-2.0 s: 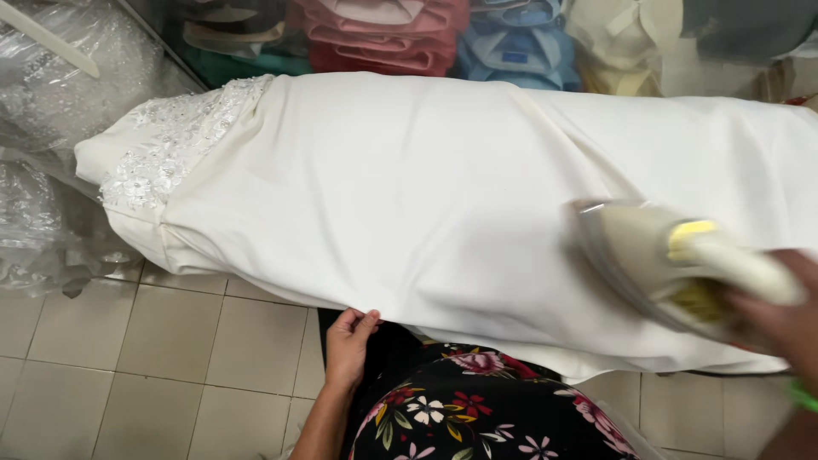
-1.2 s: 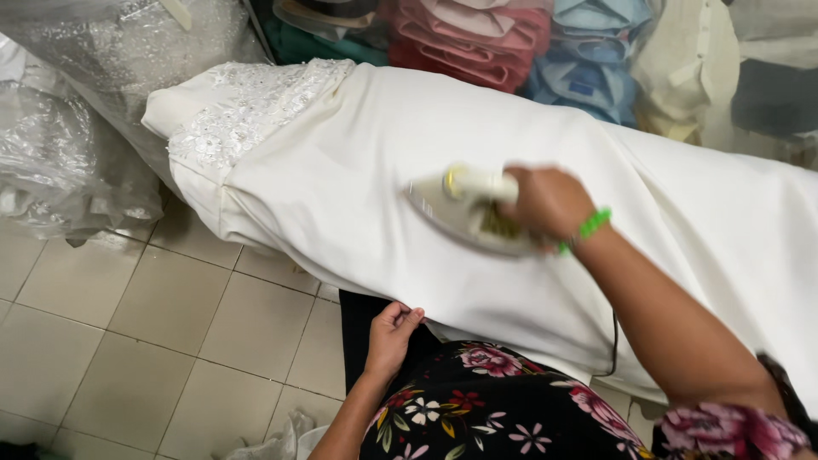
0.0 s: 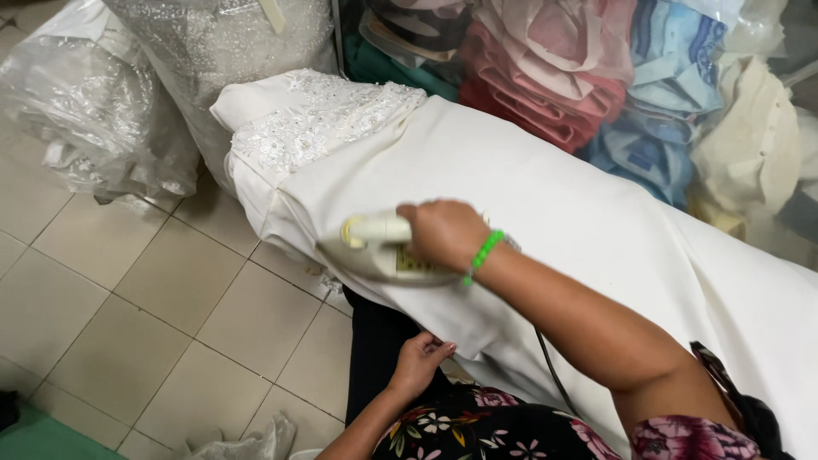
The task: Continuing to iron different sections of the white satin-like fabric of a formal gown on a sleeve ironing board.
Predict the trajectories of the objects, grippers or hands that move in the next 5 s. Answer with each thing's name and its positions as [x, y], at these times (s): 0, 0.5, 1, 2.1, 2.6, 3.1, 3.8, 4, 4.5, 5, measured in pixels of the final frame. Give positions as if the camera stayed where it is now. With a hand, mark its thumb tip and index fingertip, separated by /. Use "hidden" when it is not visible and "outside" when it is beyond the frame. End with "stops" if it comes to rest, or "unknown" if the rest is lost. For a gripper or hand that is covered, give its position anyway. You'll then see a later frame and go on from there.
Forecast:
cream clothes iron: [390, 249] [430, 158] [362, 188] [449, 213] [584, 297] [567, 235] [608, 331] [670, 249] [615, 370] [692, 271]
white satin gown with lace bodice: [492, 236] [474, 251] [484, 242] [513, 274] [522, 270] [527, 274] [528, 263] [533, 268] [518, 277] [514, 274]
left hand: [455, 352]/[452, 354] [454, 351]/[452, 354] [452, 352]/[450, 352] [447, 355]/[442, 363] [442, 360]/[441, 366] [444, 356]/[442, 363] [443, 351]/[438, 360] [442, 354]/[439, 363] [367, 425]/[368, 413] [371, 393]/[370, 396]
right hand: [403, 249]/[410, 232] [444, 150]/[447, 141] [369, 181]/[368, 168] [465, 209]/[465, 196] [604, 306]/[607, 286] [597, 242]/[594, 226] [643, 350]/[635, 327] [700, 262]/[703, 253] [650, 393]/[638, 368] [719, 284]/[724, 276]

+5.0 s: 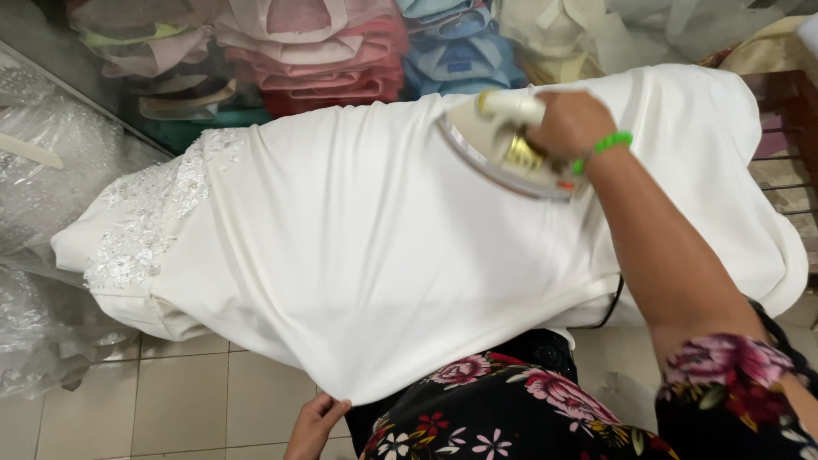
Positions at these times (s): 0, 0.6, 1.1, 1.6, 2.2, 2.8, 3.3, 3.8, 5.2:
cream clothes iron: [511, 144] [432, 289] [391, 137] [415, 267] [560, 196] [578, 151] [498, 244] [447, 157] [542, 169]
white satin gown with lace bodice: [415, 230] [407, 216] [396, 230] [426, 207] [413, 221] [402, 228] [395, 210] [394, 223] [340, 213]
left hand: [348, 408]/[351, 411] [265, 267]/[227, 270] [232, 267]/[232, 274] [229, 272]/[221, 276] [135, 301]/[125, 308] [129, 312]/[123, 322] [285, 315]/[293, 331] [287, 329]/[293, 335] [253, 311]/[251, 324]
right hand: [533, 143]/[539, 131] [461, 300]/[440, 279] [399, 131]/[403, 111] [438, 279]/[427, 252] [579, 197]/[576, 182] [596, 151]/[604, 144] [525, 254]/[516, 236] [476, 153]/[461, 130] [570, 170]/[571, 154]

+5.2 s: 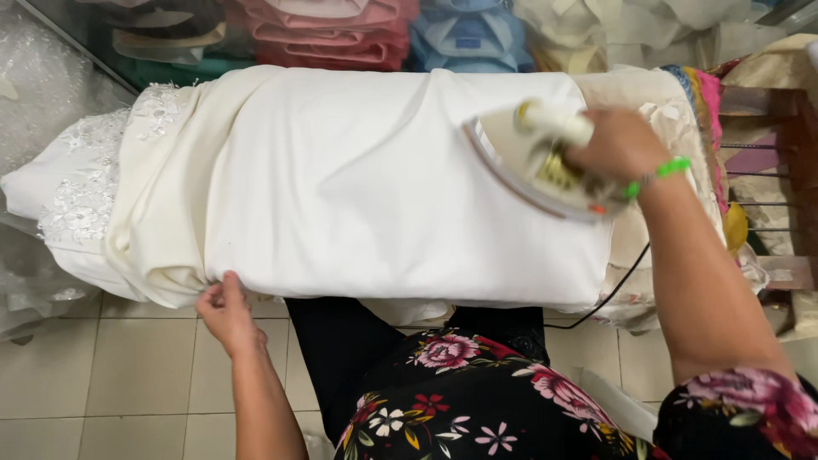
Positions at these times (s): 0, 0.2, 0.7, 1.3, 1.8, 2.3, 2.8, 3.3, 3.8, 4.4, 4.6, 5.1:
cream clothes iron: [543, 161] [515, 267] [567, 113] [380, 253] [564, 128] [561, 242] [521, 138] [586, 242] [808, 170] [795, 164] [791, 172] [791, 172]
left hand: [224, 280]/[221, 293] [246, 284]/[223, 296] [229, 291]/[229, 295] [217, 301]/[219, 304] [222, 300]/[226, 302] [251, 271]/[222, 268] [243, 271]/[201, 273] [242, 272]/[202, 273] [241, 269]/[200, 271] [238, 270]/[199, 270] [238, 269]/[199, 268] [216, 280]/[211, 280]
right hand: [571, 165]/[574, 149] [564, 280]/[546, 261] [588, 111]/[604, 81] [413, 262]/[395, 242] [599, 127]/[612, 127] [605, 254]/[609, 246] [544, 141]/[542, 123] [612, 250]/[614, 229] [810, 174]/outside [800, 121]/outside [783, 131]/outside [603, 141]/[607, 157]

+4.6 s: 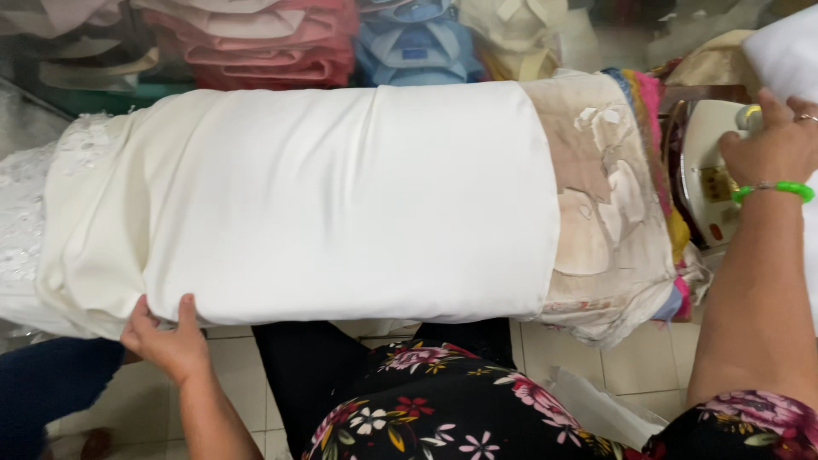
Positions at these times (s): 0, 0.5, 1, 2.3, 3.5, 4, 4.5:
cream clothes iron: [709, 169] [709, 169] [709, 169] [727, 190] [589, 132] [539, 279] [484, 119]
white satin gown with lace bodice: [281, 207] [280, 211] [324, 228] [324, 224] [327, 220] [325, 215] [305, 220]
left hand: [186, 304]/[144, 307] [161, 318]/[156, 319] [171, 368]/[164, 362] [267, 339]/[247, 348] [269, 382]/[268, 383] [268, 343]/[275, 346] [258, 378]/[259, 380]
right hand: [722, 134]/[761, 88] [548, 152]/[554, 167] [734, 304]/[728, 318] [719, 187]/[727, 189] [608, 123]/[631, 120] [579, 284]/[590, 273] [514, 108]/[519, 93]

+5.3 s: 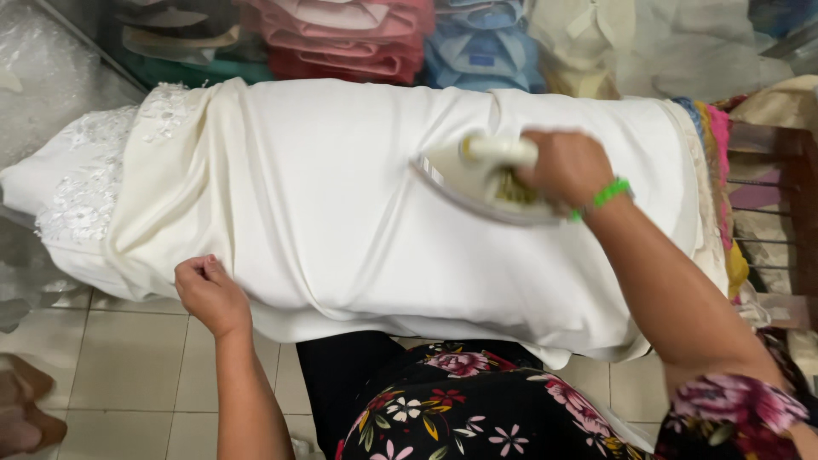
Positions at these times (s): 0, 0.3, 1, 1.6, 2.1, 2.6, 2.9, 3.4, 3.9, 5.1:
cream clothes iron: [493, 179] [464, 124] [356, 157] [346, 281] [531, 135] [373, 271] [372, 273] [570, 175] [545, 275] [628, 193]
white satin gown with lace bodice: [351, 204] [355, 209] [353, 217] [359, 204] [358, 206] [366, 195] [370, 199] [357, 209] [356, 213] [368, 205]
left hand: [211, 265]/[207, 272] [220, 275]/[210, 281] [170, 295]/[173, 297] [167, 297]/[169, 300] [163, 285]/[167, 291] [180, 264]/[178, 268] [155, 287]/[156, 289] [125, 321]/[125, 328] [101, 338]/[99, 346] [402, 284]/[402, 286]
right hand: [519, 177]/[523, 151] [476, 121]/[483, 98] [358, 147]/[365, 131] [366, 292]/[351, 272] [544, 139]/[558, 111] [401, 289]/[383, 258] [395, 290]/[381, 258] [599, 186]/[599, 175] [588, 286]/[581, 260] [665, 190]/[679, 186]

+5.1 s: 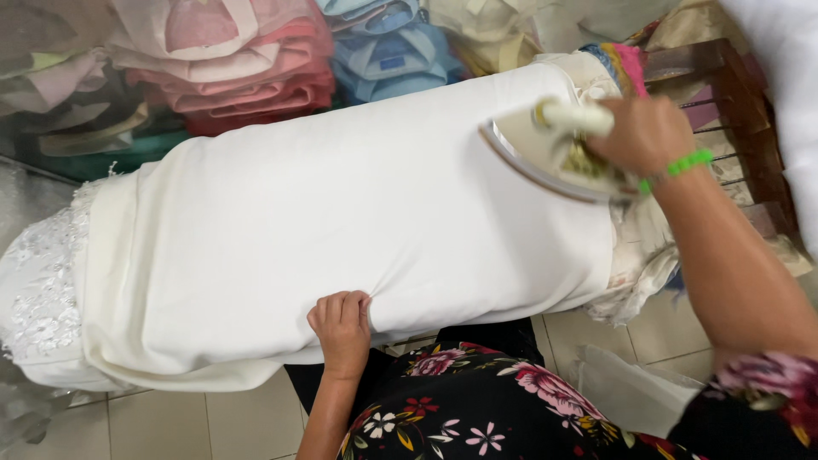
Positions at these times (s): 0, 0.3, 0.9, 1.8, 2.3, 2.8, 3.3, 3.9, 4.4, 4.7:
cream clothes iron: [565, 153] [515, 128] [588, 206] [709, 138] stops
white satin gown with lace bodice: [320, 236] [321, 236] [328, 238] [326, 227] [326, 235] [348, 258] [340, 248] [319, 249] [327, 239] [331, 237]
left hand: [367, 305]/[367, 307] [363, 304]/[363, 308] [346, 324]/[341, 315] [341, 328]/[339, 322] [345, 337]/[349, 332] [381, 392]/[382, 390] [246, 364]/[238, 363] [191, 377]/[169, 381] [184, 334]/[151, 341] [184, 338]/[151, 352]
right hand: [589, 146]/[603, 137] [537, 131]/[537, 102] [627, 210]/[627, 177] [639, 115]/[686, 93] [609, 137]/[618, 136] [763, 265]/[779, 274] [570, 91]/[578, 79] [509, 57]/[520, 69] [688, 5]/outside [656, 53]/[671, 21]

